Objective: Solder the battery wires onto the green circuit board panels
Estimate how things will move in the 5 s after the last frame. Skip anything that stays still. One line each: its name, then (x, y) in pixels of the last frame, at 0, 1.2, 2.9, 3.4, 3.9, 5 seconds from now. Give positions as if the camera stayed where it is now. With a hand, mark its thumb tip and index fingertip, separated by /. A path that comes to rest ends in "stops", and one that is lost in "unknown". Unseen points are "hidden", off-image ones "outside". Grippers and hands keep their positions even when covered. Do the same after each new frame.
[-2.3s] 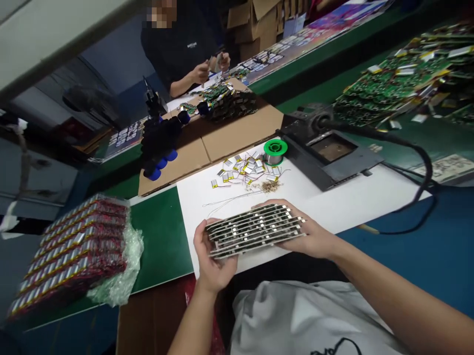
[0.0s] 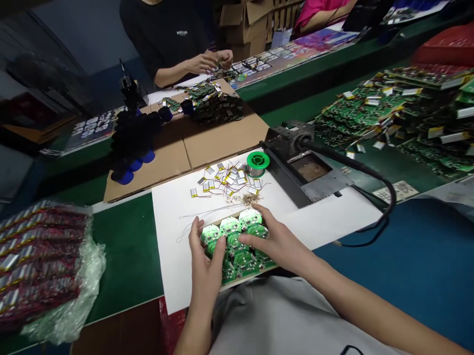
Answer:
stack of green circuit board panels: (237, 246) (239, 234) (239, 245) stops
black soldering iron: (331, 155) (331, 155) (331, 155) (335, 144) (311, 231) (391, 190)
left hand: (219, 235)/(197, 218) (223, 200)/(219, 206) (200, 192)/(202, 193) (205, 201)/(208, 204) (200, 201)/(200, 200) (216, 212)/(214, 203)
right hand: (238, 235)/(248, 205) (238, 224)/(245, 206) (247, 185)/(243, 181) (323, 126)/(314, 135) (291, 234)/(286, 221) (382, 164)/(375, 171)

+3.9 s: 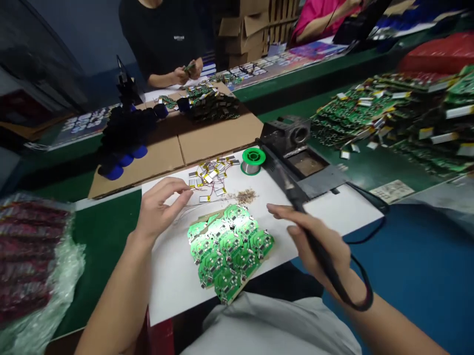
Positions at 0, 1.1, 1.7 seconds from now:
black soldering iron: (307, 227) (386, 183) (334, 152)
left hand: (189, 194)/(190, 193) (207, 207)/(206, 198) (255, 168)/(251, 145)
right hand: (286, 228)/(281, 214) (382, 151)/(373, 160) (342, 131)/(320, 125)

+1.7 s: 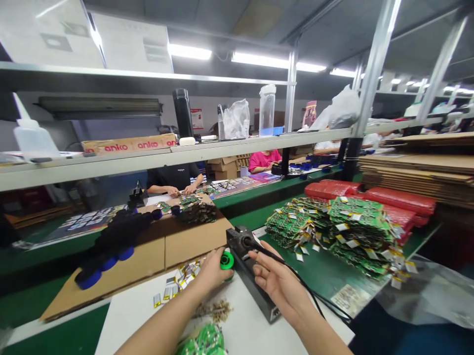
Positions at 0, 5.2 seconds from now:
black soldering iron: (278, 262) (277, 333)
left hand: (231, 275)/(227, 250) outside
right hand: (258, 252)/(261, 240) (255, 324)/(259, 315)

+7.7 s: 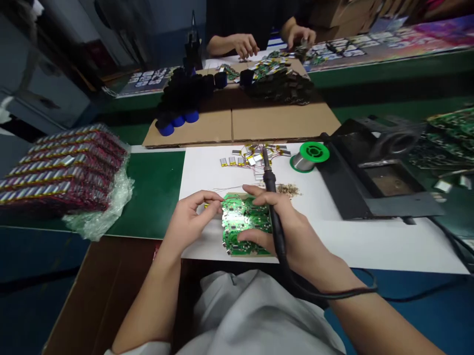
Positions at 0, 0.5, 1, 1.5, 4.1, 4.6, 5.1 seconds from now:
black soldering iron: (276, 217) (268, 218) (310, 209) (350, 220) hidden (283, 239) (292, 247)
small silver battery with wires: (205, 206) (210, 218) (202, 213) (202, 191) (220, 209) stops
left hand: (220, 202)/(223, 202) (227, 214)/(231, 215) (216, 209)/(218, 215) (215, 190)/(214, 194) (222, 205)/(227, 210) stops
right hand: (240, 228)/(252, 203) (237, 213)/(244, 205) (279, 202)/(286, 179) (321, 201)/(319, 197) unknown

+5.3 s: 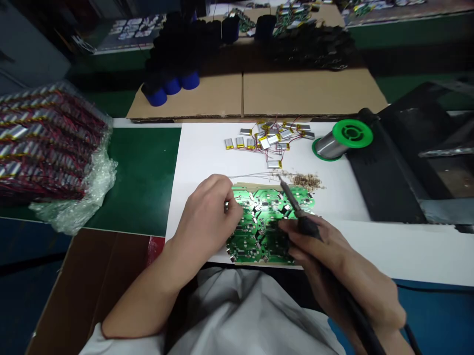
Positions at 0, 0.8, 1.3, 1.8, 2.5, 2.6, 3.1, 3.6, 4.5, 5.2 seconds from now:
stack of green circuit board panels: (268, 223) (273, 227) (276, 228) (276, 228) (276, 228) (276, 228) (276, 228) (276, 228) (292, 235) (291, 233)
black soldering iron: (330, 271) (343, 262) (455, 308) (377, 262) (370, 274) (359, 272) (356, 284) (372, 280) outside (414, 266)
small silver battery with wires: (274, 164) (274, 164) (276, 161) (241, 214) (239, 235) (236, 235) (239, 240) (242, 247) (224, 221) (223, 205)
left hand: (224, 201)/(230, 209) (264, 167)/(255, 179) (272, 159)/(278, 163) (272, 213)/(285, 221) (274, 233)/(276, 239) (271, 233)/(275, 240) (269, 234)/(279, 246) (271, 236)/(281, 239) (246, 214)/(248, 222) (241, 197)/(242, 202)
right hand: (290, 246)/(283, 235) (297, 263)/(313, 254) (369, 274)/(396, 262) (296, 221)/(311, 204) (292, 231)/(315, 224) (289, 234)/(307, 230) (292, 240)/(306, 245) (295, 237)/(320, 230) (366, 209)/(377, 183) (367, 220)/(379, 207)

